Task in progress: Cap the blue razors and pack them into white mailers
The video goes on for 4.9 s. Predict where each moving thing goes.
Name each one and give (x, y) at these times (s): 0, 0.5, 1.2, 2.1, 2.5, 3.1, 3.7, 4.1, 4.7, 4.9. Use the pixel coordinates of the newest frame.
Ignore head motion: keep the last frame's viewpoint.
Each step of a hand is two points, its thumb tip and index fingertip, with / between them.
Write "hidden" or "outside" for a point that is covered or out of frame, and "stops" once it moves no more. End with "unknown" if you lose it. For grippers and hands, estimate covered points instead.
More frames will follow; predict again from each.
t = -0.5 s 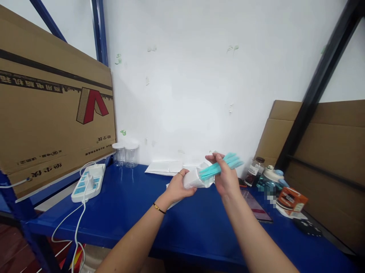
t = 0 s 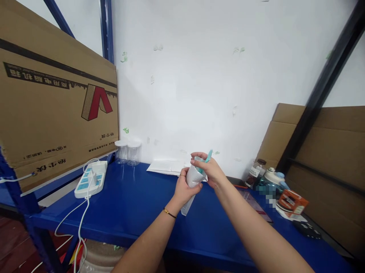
white padded mailer: (192, 186) (192, 181) (203, 201) (201, 189) (201, 154) (200, 171) stops
white padded mailer: (167, 165) (167, 165) (167, 165) (167, 165) (167, 165) (167, 165) (168, 164) (166, 180) (183, 165) (182, 163)
bunch of blue razors: hidden hidden hidden hidden hidden hidden hidden hidden (190, 179) (197, 178)
left hand: (201, 185)/(192, 171) (202, 191)/(184, 166) (207, 215)/(209, 185) (200, 195)/(197, 176) (174, 177)/(171, 171) (174, 182)/(173, 176) (168, 172)/(170, 175) (156, 168)/(171, 166) (186, 159)/(184, 154) (186, 158)/(183, 153)
right hand: (193, 161)/(193, 156) (198, 164)/(201, 151) (222, 194)/(222, 193) (220, 191)/(214, 185) (217, 154)/(215, 155) (209, 166)/(211, 163) (180, 163)/(177, 164) (184, 183)/(182, 184) (195, 183)/(191, 184) (195, 180)/(194, 186)

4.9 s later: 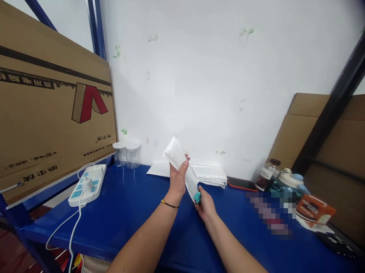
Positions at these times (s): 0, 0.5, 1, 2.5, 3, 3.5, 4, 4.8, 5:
white padded mailer: (182, 168) (168, 179) (159, 173) (168, 182) (148, 185) stops
bunch of blue razors: (197, 197) (205, 199) (207, 203) (207, 203) (207, 203) (204, 208) (205, 221) hidden hidden
blue razor: hidden hidden hidden hidden hidden hidden (208, 208) (205, 189) (204, 188)
left hand: (186, 162)/(183, 155) (165, 171)/(163, 167) (151, 169)/(151, 166) (158, 177)/(158, 177) (140, 181)/(115, 185) (205, 207)/(201, 193) (199, 204)/(199, 203) (198, 190)/(198, 188) (202, 203)/(201, 200)
right hand: (199, 185)/(197, 191) (217, 187)/(216, 192) (212, 188)/(212, 194) (188, 198)/(188, 197) (214, 192)/(212, 192) (206, 202)/(202, 193) (215, 193)/(210, 194) (222, 193)/(223, 193) (216, 200)/(217, 200)

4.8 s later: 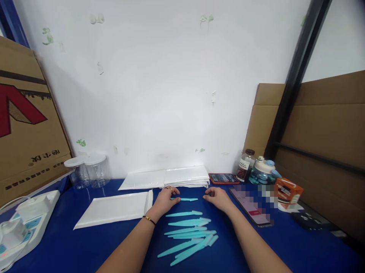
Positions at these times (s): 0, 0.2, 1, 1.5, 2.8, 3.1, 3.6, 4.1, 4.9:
blue razor: (184, 214) (188, 214) (187, 203) (187, 203) hidden hidden hidden hidden hidden
blue razor: (189, 223) (189, 223) (191, 221) (190, 215) hidden hidden hidden hidden hidden
blue razor: (186, 231) (186, 231) (186, 231) (186, 231) (186, 231) (189, 221) (188, 209) hidden hidden
blue razor: (193, 234) (193, 234) (193, 234) (193, 234) (193, 234) (193, 234) (193, 234) (191, 218) hidden
left hand: (180, 199)/(180, 196) (185, 215)/(183, 211) (188, 224)/(185, 217) (189, 214)/(187, 216) (185, 215)/(182, 208) (188, 225)/(185, 221) (188, 221)/(186, 213) (190, 222)/(188, 220) (190, 218)/(189, 216)
right hand: (205, 197)/(206, 196) (200, 206)/(201, 206) (202, 223)/(203, 218) (202, 217)/(199, 215) (202, 218)/(203, 214) (199, 222)/(200, 221) (205, 209)/(205, 208) (199, 221)/(200, 220) (200, 218)/(202, 215)

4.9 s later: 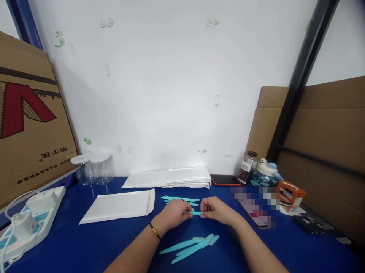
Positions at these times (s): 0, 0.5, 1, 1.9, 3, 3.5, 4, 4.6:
blue razor: (182, 245) (182, 245) (191, 211) hidden hidden hidden hidden hidden
blue razor: (194, 249) (194, 249) (194, 249) (196, 220) hidden hidden hidden hidden
blue razor: hidden hidden (198, 241) (198, 241) (195, 220) (178, 219) stops
left hand: (192, 216)/(191, 215) (191, 234)/(187, 223) (187, 212)/(187, 212) (193, 221)/(192, 222) (192, 218)/(192, 221) (181, 215)/(179, 220) (183, 198)/(180, 205) (184, 200)/(182, 205)
right hand: (202, 217)/(203, 215) (206, 213)/(206, 212) (202, 211)/(202, 214) (206, 223)/(208, 222) (205, 221)/(206, 221) (213, 204)/(213, 206) (219, 214)/(209, 212) (210, 210)/(205, 206)

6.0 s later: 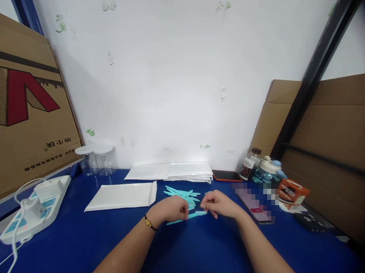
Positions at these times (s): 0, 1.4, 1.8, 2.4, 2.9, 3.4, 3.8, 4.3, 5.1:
blue razor: (188, 217) (196, 231) stops
blue razor: hidden (191, 194) (192, 194) (188, 221) stops
blue razor: hidden hidden hidden (183, 205) (188, 208) (186, 216) stops
clear razor cap: (202, 213) (212, 230) stops
clear razor cap: hidden (205, 186) (202, 190) (202, 216) stops
left hand: (186, 217)/(186, 218) (196, 199)/(187, 206) (195, 200)/(188, 206) (180, 206)/(180, 204) (182, 209)/(183, 210) (183, 201)/(182, 196) (178, 194)/(178, 197) (191, 191)/(187, 201) (192, 211)/(189, 209)
right hand: (203, 204)/(204, 208) (209, 185)/(208, 185) (204, 190)/(204, 190) (212, 199)/(212, 201) (204, 207)/(201, 208) (217, 196)/(214, 197) (219, 205)/(217, 204) (211, 186)/(206, 187) (217, 195)/(214, 196)

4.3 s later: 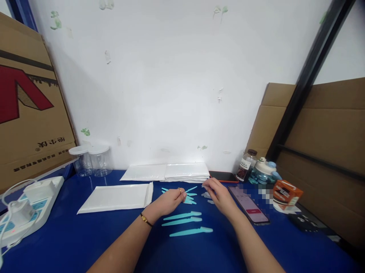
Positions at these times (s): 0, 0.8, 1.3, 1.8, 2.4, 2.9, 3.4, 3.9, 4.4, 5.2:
left hand: (187, 193)/(183, 203) (187, 212)/(185, 211) (179, 200)/(178, 200) (186, 203)/(184, 203) (187, 209)/(185, 206) (177, 200)/(177, 203) (183, 196)/(183, 198) (185, 196)/(185, 198) (180, 200)/(182, 196) (182, 191)/(182, 195)
right hand: (207, 187)/(202, 188) (213, 196)/(210, 198) (209, 202)/(209, 202) (200, 201)/(199, 202) (198, 203)/(197, 202) (221, 203)/(219, 200) (208, 188)/(208, 186) (201, 190)/(203, 193) (211, 193)/(210, 194) (204, 189)/(203, 191)

